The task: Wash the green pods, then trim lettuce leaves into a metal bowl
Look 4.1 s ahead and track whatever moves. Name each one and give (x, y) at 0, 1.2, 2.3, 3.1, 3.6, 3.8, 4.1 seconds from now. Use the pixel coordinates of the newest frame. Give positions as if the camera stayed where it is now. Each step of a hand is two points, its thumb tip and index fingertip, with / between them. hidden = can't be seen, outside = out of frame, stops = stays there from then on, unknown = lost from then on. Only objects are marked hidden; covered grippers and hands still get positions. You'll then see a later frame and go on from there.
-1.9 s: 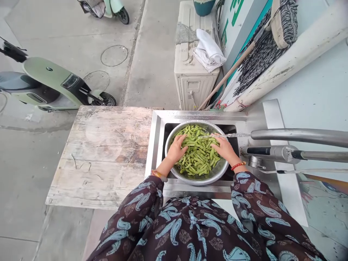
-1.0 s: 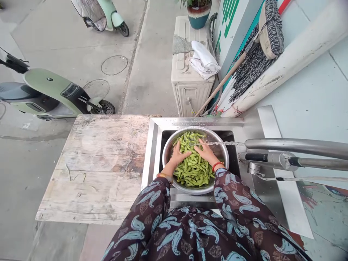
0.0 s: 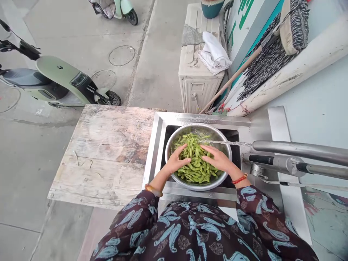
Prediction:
bunch of green pods: (195, 158) (207, 165) (207, 165) (207, 165) hidden hidden hidden
left hand: (190, 162)/(186, 146) (201, 151)/(195, 140) (183, 156)/(181, 148) unknown
right hand: (203, 158)/(201, 146) (219, 143)/(211, 135) (236, 174)/(244, 162) (239, 207)/(235, 203) unknown

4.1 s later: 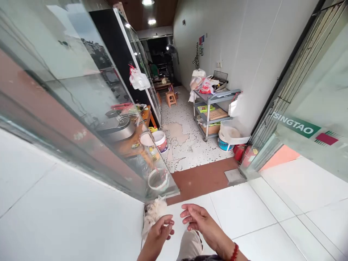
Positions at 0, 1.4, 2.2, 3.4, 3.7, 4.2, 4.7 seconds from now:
left hand: (173, 224)/(174, 218) (179, 124)/(180, 127) (154, 126)/(156, 130) (172, 131)/(172, 132) (171, 134)/(171, 134) (167, 137)/(168, 137) (167, 137)/(167, 138)
right hand: (190, 207)/(183, 209) (185, 116)/(184, 122) (159, 122)/(161, 125) (158, 134)/(157, 135) (153, 139)/(151, 140) (151, 145)/(149, 146) (152, 142)/(150, 142)

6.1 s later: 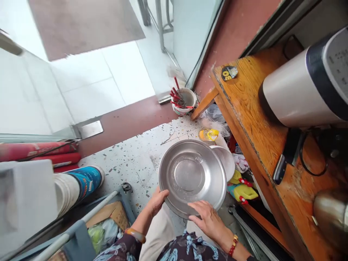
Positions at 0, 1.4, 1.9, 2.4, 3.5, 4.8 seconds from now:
large steel basin: (192, 178) hidden outside outside outside outside

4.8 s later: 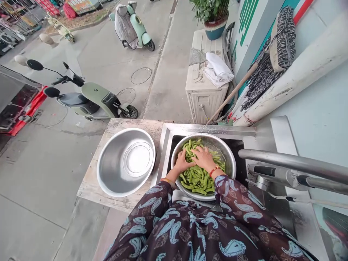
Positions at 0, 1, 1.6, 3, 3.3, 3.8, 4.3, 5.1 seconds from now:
bunch of green pods: (198, 168) (201, 165) (202, 163) (203, 163) (204, 164) (202, 163) (202, 164) (198, 163)
right hand: (194, 158)/(193, 151) (205, 181)/(201, 165) (192, 173)/(196, 160) (208, 181)/(213, 167) (195, 178)/(201, 167) (203, 156)/(208, 149) (207, 169)/(211, 158) (190, 170)/(193, 160)

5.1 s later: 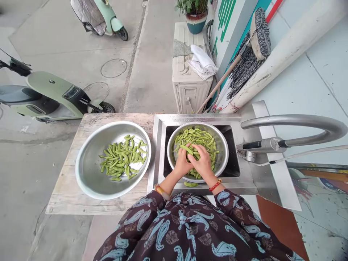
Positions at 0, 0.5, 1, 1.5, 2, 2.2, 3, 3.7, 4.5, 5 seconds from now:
single green pod: (190, 184) (189, 185) (188, 187) (187, 185) (188, 187) (168, 160) hidden hidden hidden hidden
single green pod: hidden (153, 130) (153, 130) (153, 130) (153, 130) (153, 130) (169, 139) hidden hidden hidden
left hand: (195, 161)/(191, 144) (125, 166)/(112, 150) (136, 159)/(132, 152) (164, 152)/(167, 153) (159, 151)/(160, 152) (131, 156)/(133, 155) (122, 172)/(127, 170) (177, 164)/(178, 159) (191, 174)/(191, 152) (195, 175)/(189, 149)
right hand: (190, 155)/(191, 146) (110, 170)/(111, 151) (192, 187)/(191, 179) (191, 187)/(185, 186) (188, 186)/(184, 185) (170, 163)/(168, 161) (168, 140)/(168, 137) (188, 170)/(183, 162) (205, 159)/(201, 150) (195, 170)/(195, 152)

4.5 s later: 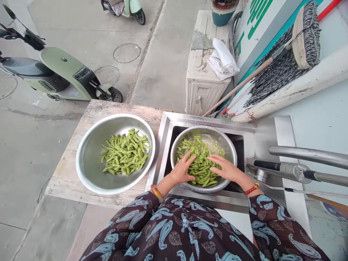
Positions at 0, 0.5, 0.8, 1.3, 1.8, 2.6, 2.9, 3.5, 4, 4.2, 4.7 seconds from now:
bunch of green pods: (200, 162) (199, 158) (198, 158) (200, 160) (144, 159) (196, 158) (199, 160) (200, 164) (201, 166) (202, 165) (203, 162)
left hand: (193, 181)/(196, 157) (197, 182)/(195, 153) (200, 183)/(197, 155) (204, 173)/(203, 149) (147, 170)/(141, 146) (178, 160)/(180, 151) (185, 161)/(186, 148) (198, 165)/(195, 151) (197, 187)/(196, 157) (204, 180)/(194, 154) (206, 177)/(201, 150)
right hand: (211, 168)/(207, 158) (197, 177)/(200, 157) (197, 170)/(199, 155) (205, 157)/(205, 152) (142, 161)/(142, 143) (187, 145)/(190, 137) (196, 174)/(193, 163) (199, 153)/(201, 148) (202, 170)/(204, 157) (200, 163)/(202, 155) (204, 162)/(205, 155)

